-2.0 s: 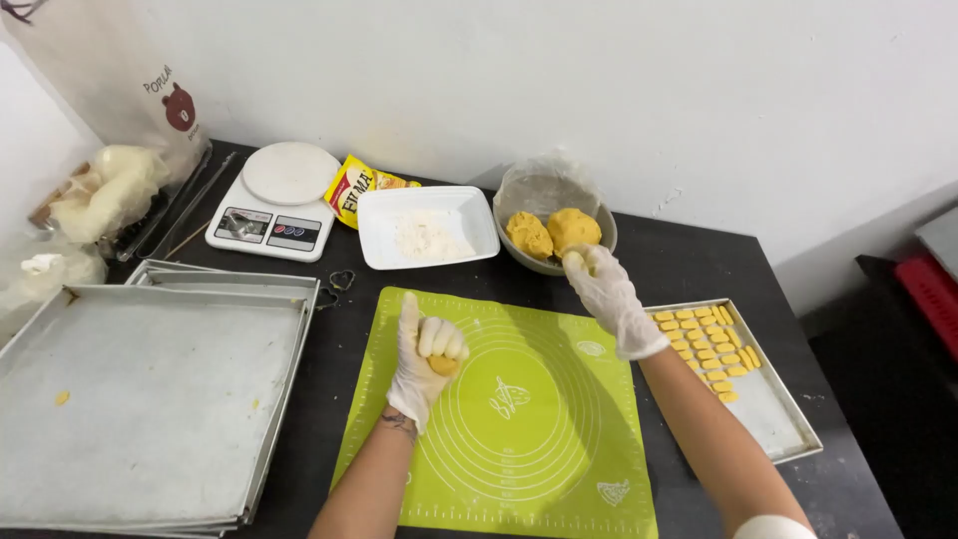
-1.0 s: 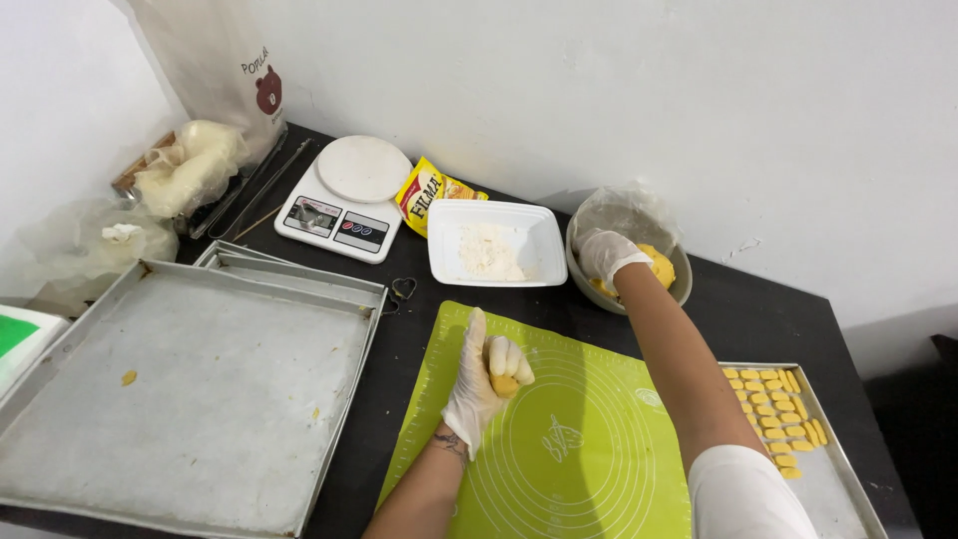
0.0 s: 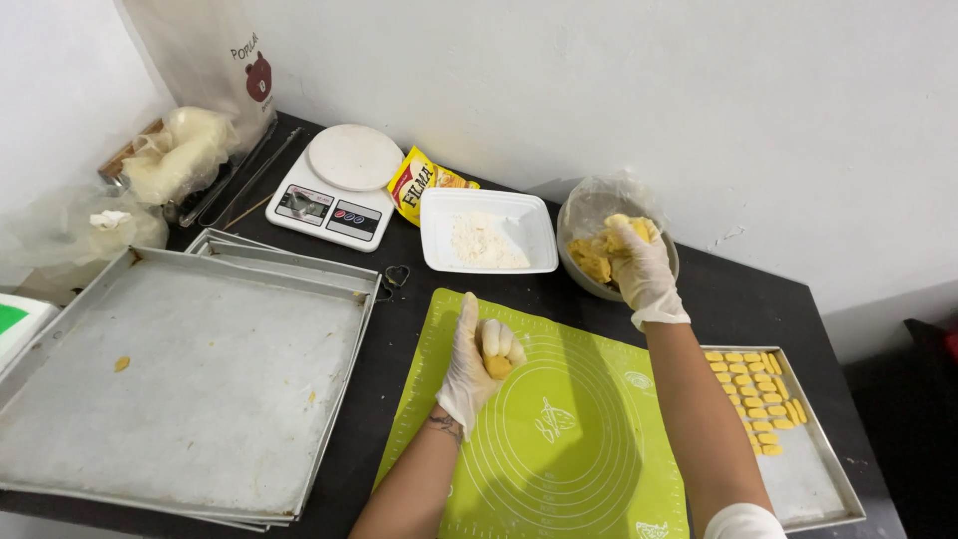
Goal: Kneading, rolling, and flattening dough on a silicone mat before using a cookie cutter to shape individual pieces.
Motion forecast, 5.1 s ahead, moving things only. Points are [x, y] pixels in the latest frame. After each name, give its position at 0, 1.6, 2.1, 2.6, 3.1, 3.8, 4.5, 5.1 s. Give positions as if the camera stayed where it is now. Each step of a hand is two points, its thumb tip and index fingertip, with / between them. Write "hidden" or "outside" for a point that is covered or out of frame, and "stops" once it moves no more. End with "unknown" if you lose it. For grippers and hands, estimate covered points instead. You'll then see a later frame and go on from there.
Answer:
yellow dough ball: [498, 365] [553, 429] [579, 414] [608, 432] [577, 428] [589, 427] [566, 415] [584, 439]
left hand: [461, 299]/[482, 356] [520, 367]/[560, 409] [528, 368]/[606, 384] [595, 387]/[603, 404] [582, 391]/[588, 408] [575, 391]/[586, 362] [528, 347]/[590, 358] [538, 375]/[586, 364]
right hand: [603, 218]/[631, 233] [642, 416]/[642, 369] [583, 434]/[576, 391] [654, 416]/[595, 400] [632, 430]/[601, 370] [605, 386]/[583, 403] [616, 429]/[622, 361] [613, 399]/[581, 398]

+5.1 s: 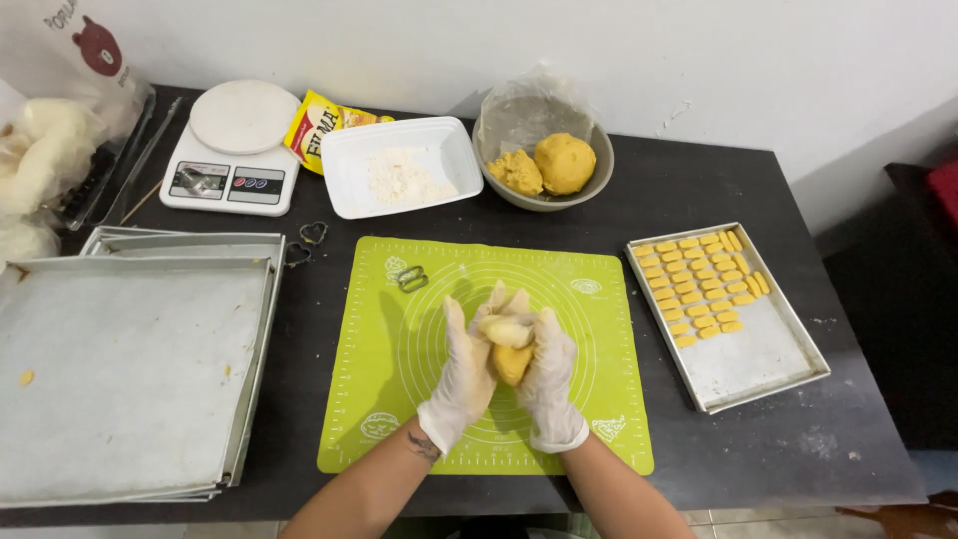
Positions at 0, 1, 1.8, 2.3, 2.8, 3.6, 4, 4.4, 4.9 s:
yellow dough ball: [512, 361] [483, 369] [493, 376] [478, 355] [465, 357] [420, 323] [344, 276] stops
left hand: [442, 308]/[504, 286] [411, 307]/[465, 285] [472, 357]/[525, 342] [447, 291]/[508, 316] [458, 331]/[469, 302] [369, 279]/[433, 299] [298, 236]/[339, 234] [290, 234]/[326, 231] [297, 235]/[331, 230]
right hand: [541, 315]/[511, 321] [499, 340]/[457, 331] [556, 316]/[520, 295] [515, 335]/[510, 275] [488, 341]/[481, 289] [515, 335]/[524, 287] [460, 226]/[456, 207] [407, 194]/[394, 178] [418, 157]/[412, 150]

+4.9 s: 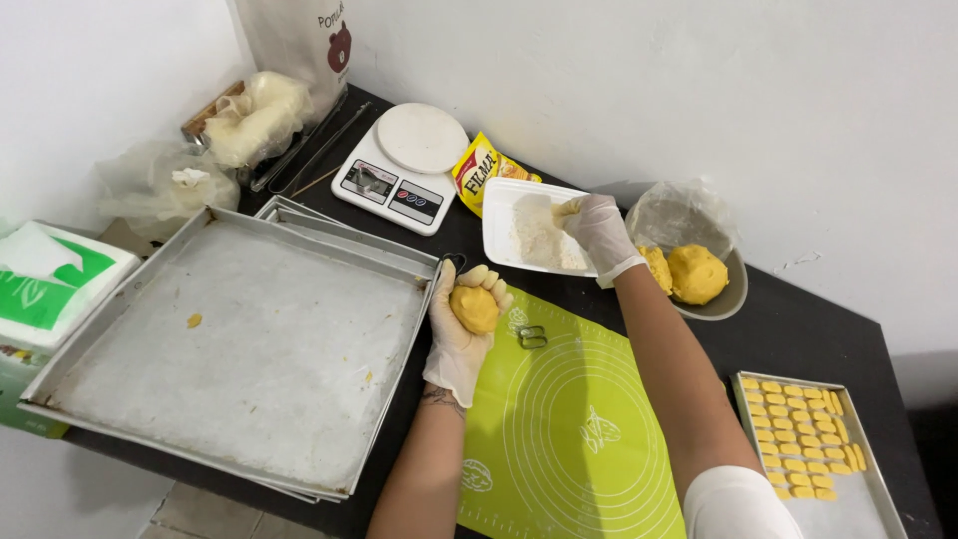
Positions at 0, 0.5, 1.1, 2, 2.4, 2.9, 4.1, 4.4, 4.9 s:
right hand: [560, 223]/[555, 214] [582, 213]/[584, 193] [635, 404]/[637, 386] [779, 476]/[766, 434] [683, 486]/[666, 444] [615, 390]/[610, 365] [700, 479]/[670, 453] [627, 441]/[602, 416] [651, 472]/[625, 438]

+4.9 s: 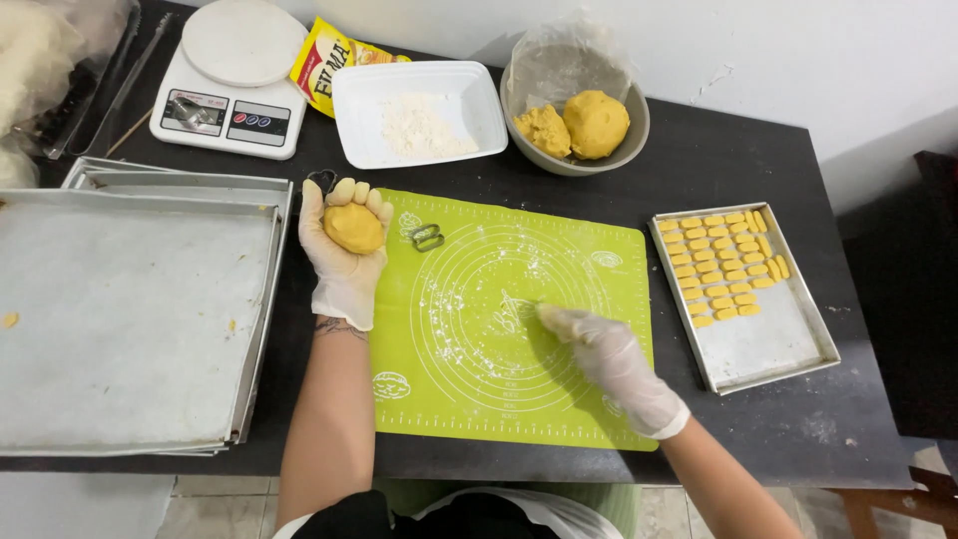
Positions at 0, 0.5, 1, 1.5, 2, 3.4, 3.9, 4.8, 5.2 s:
yellow dough ball: [353, 228] [349, 228] [350, 225] [351, 226] [350, 228] [348, 225] [367, 227] [465, 271] [505, 284]
left hand: [312, 183]/[346, 183] [305, 183]/[340, 183] [306, 183]/[341, 182] [308, 183]/[342, 182] [306, 182]/[341, 182] [302, 182]/[338, 196] [325, 180]/[365, 204] [470, 236]/[461, 219] [498, 241]/[523, 240]
right hand: [567, 336]/[537, 312] [472, 298]/[479, 251] [436, 291]/[457, 232] [513, 314]/[539, 259] [476, 377]/[474, 315] [401, 339]/[405, 271] [518, 361]/[534, 300] [699, 257]/[608, 227] [632, 259]/[560, 234]

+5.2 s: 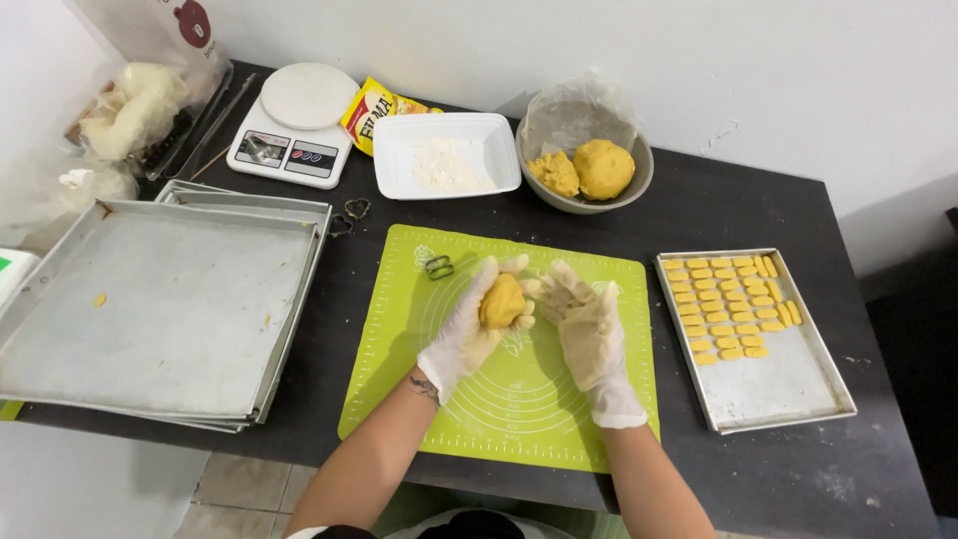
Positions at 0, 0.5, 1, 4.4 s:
yellow dough ball: [501, 301] [513, 333] [556, 361] [578, 385]
left hand: [495, 261]/[521, 264] [509, 287]/[542, 289] [524, 350]/[554, 297] [542, 363]/[567, 309]
right hand: [615, 283]/[555, 261] [533, 317]/[526, 265] [612, 302]/[615, 254] [692, 357]/[696, 293]

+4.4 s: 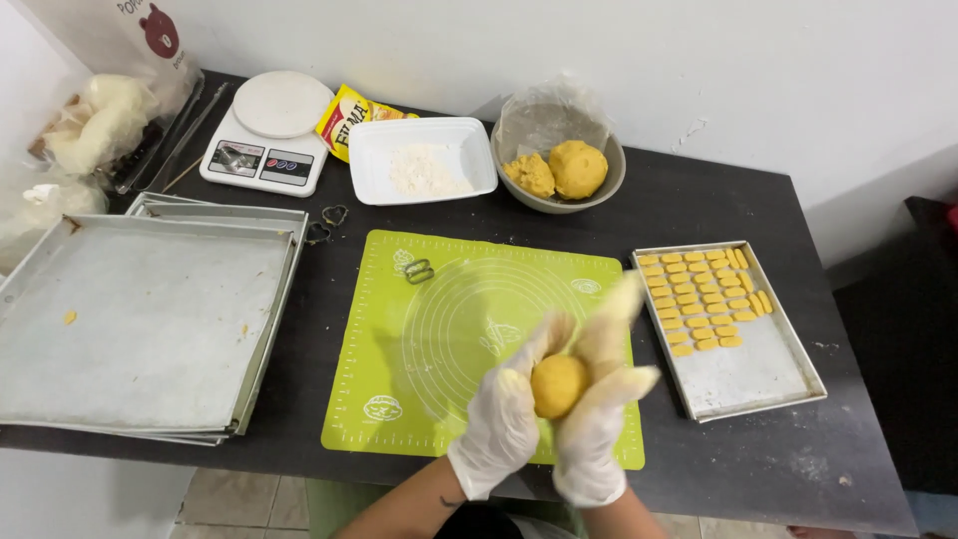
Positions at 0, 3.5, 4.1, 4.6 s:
yellow dough ball: [558, 385] [567, 401] [545, 411] [538, 378]
left hand: [523, 365]/[546, 310] [496, 385]/[542, 332] [514, 387]/[561, 332] [489, 371]/[472, 296]
right hand: [668, 352]/[668, 290] [641, 348]/[650, 309] [569, 393]/[601, 341] [527, 372]/[527, 344]

